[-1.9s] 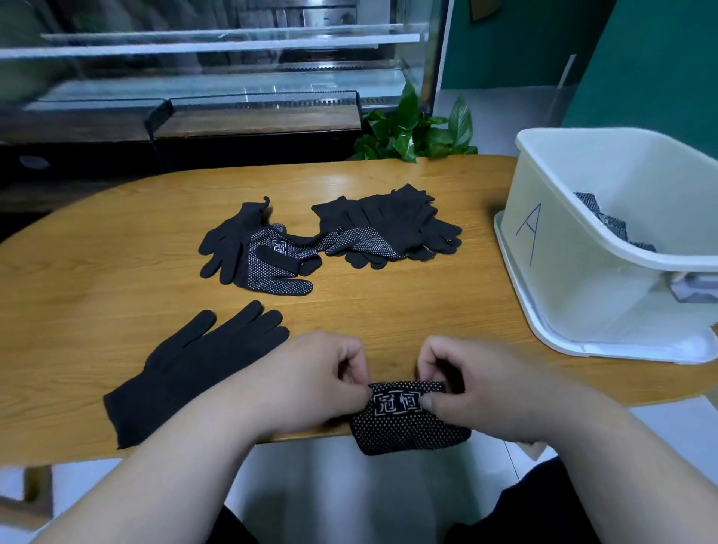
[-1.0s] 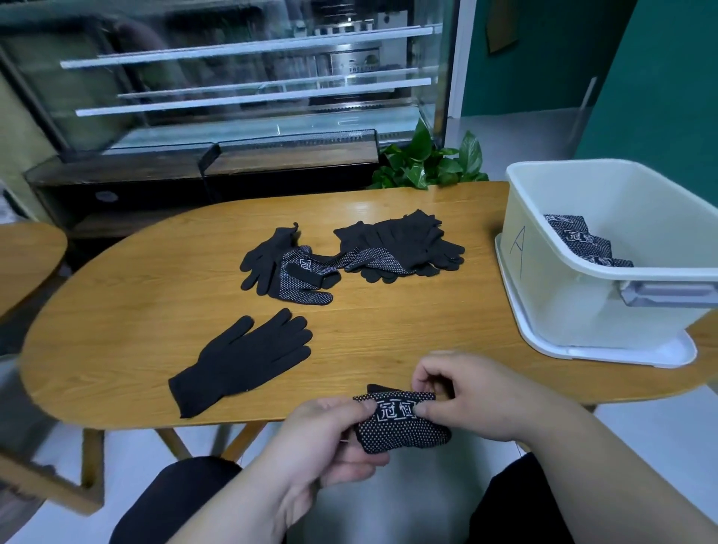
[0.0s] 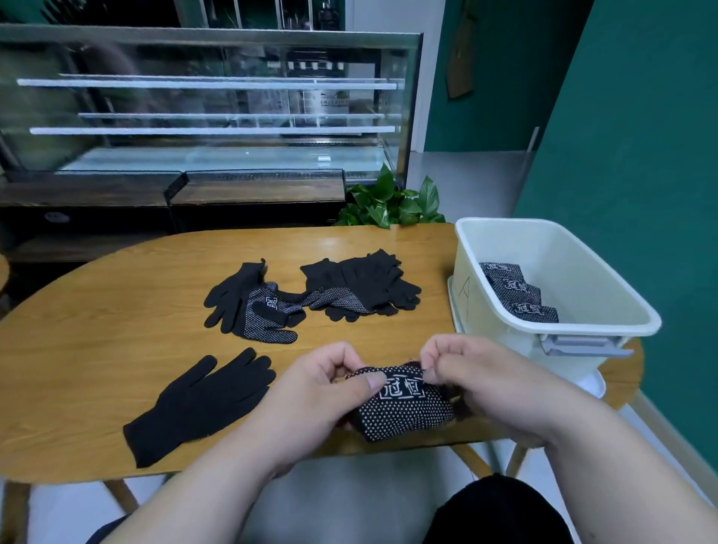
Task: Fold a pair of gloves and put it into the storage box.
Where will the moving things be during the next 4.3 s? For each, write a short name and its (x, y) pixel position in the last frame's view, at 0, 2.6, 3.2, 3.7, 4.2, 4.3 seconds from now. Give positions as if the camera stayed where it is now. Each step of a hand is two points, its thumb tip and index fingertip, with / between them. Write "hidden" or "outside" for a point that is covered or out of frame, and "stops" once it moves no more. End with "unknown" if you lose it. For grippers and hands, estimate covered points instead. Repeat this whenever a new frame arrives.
folded pair of black dotted gloves: (402, 402) (528, 317) (543, 295) hidden hidden hidden
right hand: (422, 379)/(425, 380) (537, 322)/(537, 328) (557, 253)/(553, 262) (466, 251)/(462, 266) (303, 355)/(321, 373) (281, 361)/(298, 376)

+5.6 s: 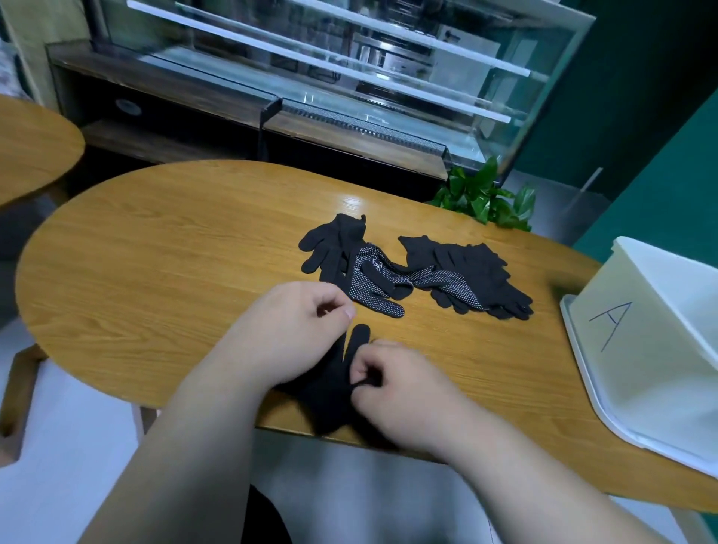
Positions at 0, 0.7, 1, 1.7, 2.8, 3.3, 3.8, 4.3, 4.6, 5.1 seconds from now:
black glove with dotted palm: (329, 387) (453, 351) (464, 319) (465, 368) (472, 421) stops
black glove with dotted palm: (333, 243) (333, 243) (333, 243) (333, 243) (325, 241) (319, 243) (276, 250) (399, 319) (435, 342) (487, 345)
left hand: (353, 306)/(348, 323) (461, 320)/(462, 334) (466, 271)/(479, 279) (471, 433)/(459, 417) (333, 286)/(343, 264) (334, 268)/(328, 274) (260, 243)/(269, 251) (405, 236)/(421, 257) (441, 299)/(459, 309) (443, 290)/(457, 299)
right hand: (356, 393)/(360, 392) (463, 316)/(457, 333) (490, 274)/(486, 277) (501, 429)/(480, 424) (471, 339)/(476, 358) (471, 334)/(474, 355) (465, 337)/(469, 356) (454, 356)/(483, 300) (525, 331)/(520, 290) (578, 281)/(566, 287)

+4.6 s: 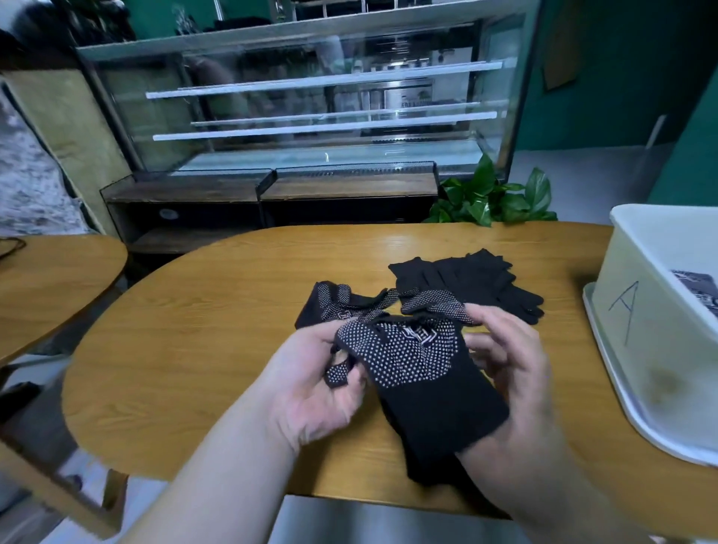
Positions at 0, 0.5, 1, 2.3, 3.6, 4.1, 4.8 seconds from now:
black glove with dotted palm: (432, 469) (432, 469) (432, 469) (432, 469) (422, 484) (443, 540) hidden
black glove with dotted palm: (421, 370) (451, 364) (421, 331) (419, 391) (428, 402) (442, 508) (414, 333)
left hand: (371, 332)/(391, 338) (380, 321)/(397, 327) (380, 350)/(390, 336) (386, 393)/(402, 384) (429, 518)/(439, 458) (447, 462)/(433, 463) unknown
right hand: (427, 355)/(432, 309) (488, 286)/(460, 299) (440, 281)/(432, 294) (463, 454)/(448, 445) (451, 485)/(445, 469) (456, 465)/(460, 459) (598, 45)/outside

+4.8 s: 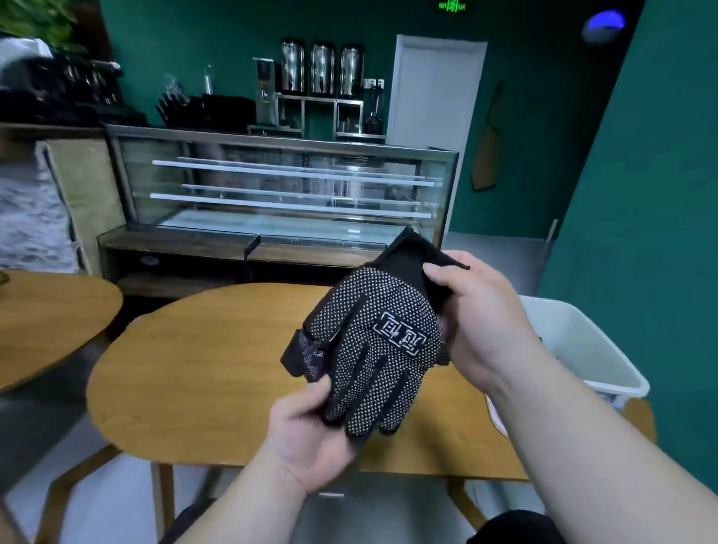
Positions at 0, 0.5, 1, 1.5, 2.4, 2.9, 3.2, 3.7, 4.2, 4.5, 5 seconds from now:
black glove with dotted palm: (381, 331) (397, 346) (414, 351) (417, 372) (406, 368) (415, 352) (413, 353) (413, 359) (404, 389) (396, 381) (394, 422)
left hand: (351, 387)/(387, 355) (408, 392)/(440, 351) (406, 432)/(435, 376) (420, 433)/(442, 415) (432, 399)/(459, 415) (443, 387)/(438, 414) (443, 382)/(446, 399) (395, 394)/(407, 390) (408, 338)/(407, 316) (391, 320)/(380, 325) (383, 357)/(385, 358)
right hand: (422, 271)/(417, 264) (411, 273)/(406, 265) (428, 269)/(418, 268) (423, 299)/(414, 290) (395, 299)/(413, 307) (424, 270)/(434, 276) (426, 268)/(434, 273) (426, 276)/(433, 276) (395, 328)/(407, 326) (416, 328)/(418, 327) (400, 360)/(409, 352)

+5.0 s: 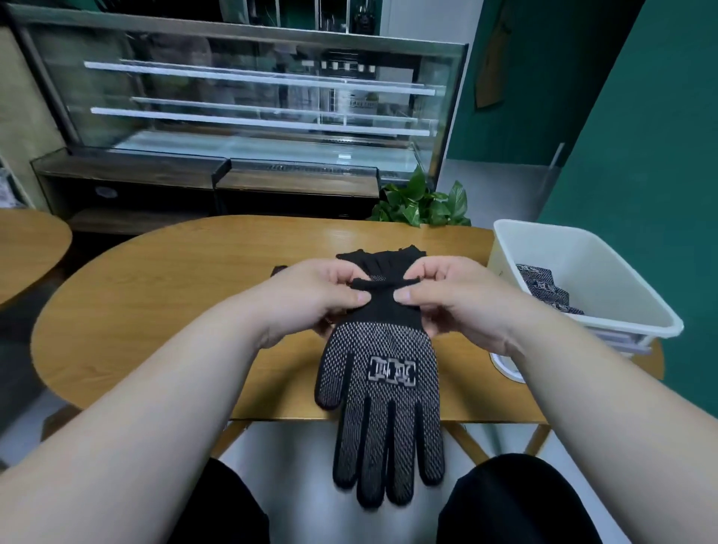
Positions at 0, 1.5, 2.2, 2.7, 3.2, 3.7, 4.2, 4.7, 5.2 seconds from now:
black glove with dotted palm: (384, 376) (384, 327) (376, 362) (370, 364) (367, 364) (366, 364) (367, 363) (374, 358) (374, 363)
left hand: (371, 299)/(372, 301) (364, 352)/(373, 344) (360, 359)/(368, 350) (349, 347)/(343, 339) (351, 346)/(336, 339) (354, 346)/(344, 343) (361, 350)/(362, 334) (365, 368)/(381, 355) (353, 356)/(363, 340)
right hand: (392, 302)/(404, 293) (402, 352)/(397, 348) (376, 349)/(376, 321) (359, 380)/(364, 330) (366, 367)/(359, 331) (364, 366)/(361, 330) (365, 366)/(360, 337) (368, 369)/(370, 319) (375, 364)/(371, 321)

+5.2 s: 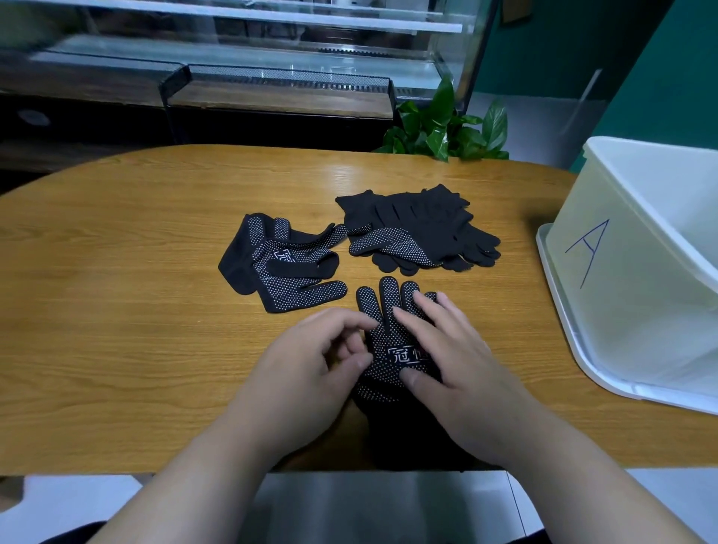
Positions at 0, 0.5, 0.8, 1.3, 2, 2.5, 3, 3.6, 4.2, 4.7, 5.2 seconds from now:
black glove with dotted palm: (398, 370) (400, 373) (395, 372) (391, 372) (409, 370) (407, 370) (407, 369) (407, 369) (408, 370) (408, 370) (414, 386)
left hand: (363, 358)/(382, 338) (372, 382)/(384, 377) (372, 385)/(386, 365) (377, 378)/(385, 367) (353, 308)/(356, 318) (382, 300)/(370, 284) (379, 303)/(369, 286) (389, 300)/(383, 288) (394, 291)/(387, 283) (392, 293)/(392, 281) (412, 335)/(418, 327)
right hand: (398, 369)/(391, 300) (425, 386)/(416, 372) (399, 379)/(420, 389) (395, 384)/(415, 391) (433, 316)/(433, 286) (423, 306)/(426, 292) (430, 301)/(420, 295) (410, 297)/(414, 293) (408, 306)/(416, 291) (414, 298)/(422, 286) (436, 336)/(455, 331)

